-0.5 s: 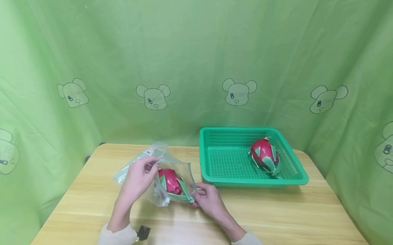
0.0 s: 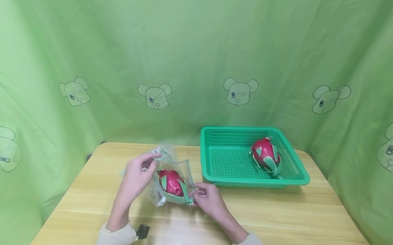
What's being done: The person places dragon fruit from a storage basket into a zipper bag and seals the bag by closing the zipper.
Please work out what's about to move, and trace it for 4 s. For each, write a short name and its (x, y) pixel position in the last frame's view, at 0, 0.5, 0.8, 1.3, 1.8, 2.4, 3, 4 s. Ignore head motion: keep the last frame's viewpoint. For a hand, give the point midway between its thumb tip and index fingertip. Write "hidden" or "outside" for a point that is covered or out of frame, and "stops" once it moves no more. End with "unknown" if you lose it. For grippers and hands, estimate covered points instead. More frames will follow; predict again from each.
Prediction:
clear plastic zipper bag: (167, 174) (170, 175) (169, 176) (167, 177) (167, 177) (171, 177) (172, 175) (172, 166)
red dragon fruit: (171, 184) (174, 184) (172, 184) (171, 184) (171, 184) (178, 185) stops
left hand: (169, 159) (170, 161) (168, 160) (168, 159) (169, 156) (170, 153) (166, 146) (156, 131)
right hand: (202, 189) (204, 187) (204, 184) (206, 181) (209, 177) (212, 171) (214, 159) (215, 141)

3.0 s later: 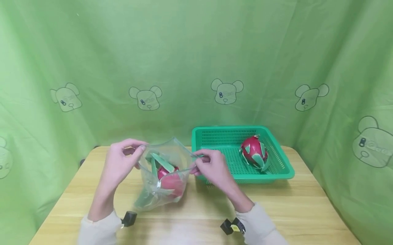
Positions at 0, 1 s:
clear plastic zipper bag: (163, 174) (163, 165)
left hand: (157, 146) (147, 132)
right hand: (203, 157) (204, 140)

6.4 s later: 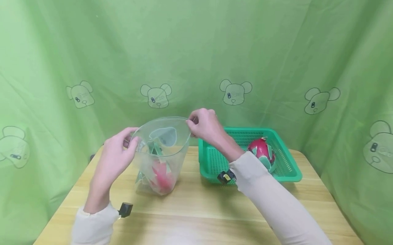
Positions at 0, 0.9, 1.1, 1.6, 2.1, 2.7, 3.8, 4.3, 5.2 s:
left hand: (150, 133) (149, 129) (149, 130) (148, 135) (147, 137) (145, 139) (147, 140) (149, 142) (148, 137)
right hand: (197, 124) (208, 122) (217, 121) (237, 119) (250, 124) (259, 134) (269, 147) (267, 150) (269, 154)

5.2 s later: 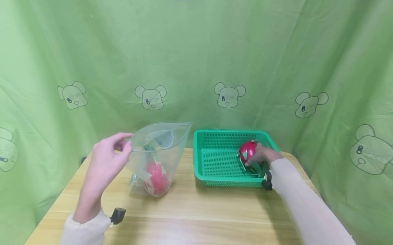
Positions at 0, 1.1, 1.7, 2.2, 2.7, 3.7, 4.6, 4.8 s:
red dragon fruit: (250, 155) (246, 154) (246, 154) (245, 152) (251, 147) (253, 135) stops
right hand: (261, 155) (256, 152) (255, 150) (255, 149) (265, 144) (268, 134) (272, 135) (274, 136)

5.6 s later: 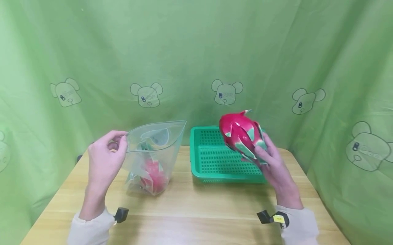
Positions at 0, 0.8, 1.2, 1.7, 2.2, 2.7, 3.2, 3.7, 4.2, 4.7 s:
red dragon fruit: (242, 135) (227, 135) (219, 133) (210, 129) (203, 126) (197, 125) (188, 127) (176, 127) (173, 138) (169, 146)
right hand: (262, 137) (250, 140) (243, 137) (234, 133) (227, 129) (222, 128) (212, 130) (200, 129) (194, 138) (188, 143)

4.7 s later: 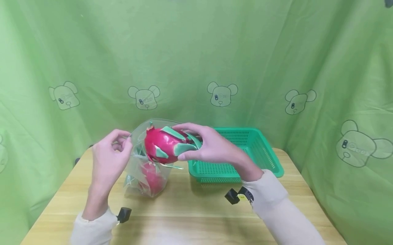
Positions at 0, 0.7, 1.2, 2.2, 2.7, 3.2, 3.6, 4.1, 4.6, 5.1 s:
red dragon fruit: (167, 145) (167, 145) (162, 143) (159, 150) (159, 161) (158, 167) (159, 171) stops
right hand: (185, 142) (183, 141) (179, 136) (174, 144) (174, 151) (170, 153) (167, 152) (174, 148) (195, 139) (195, 144)

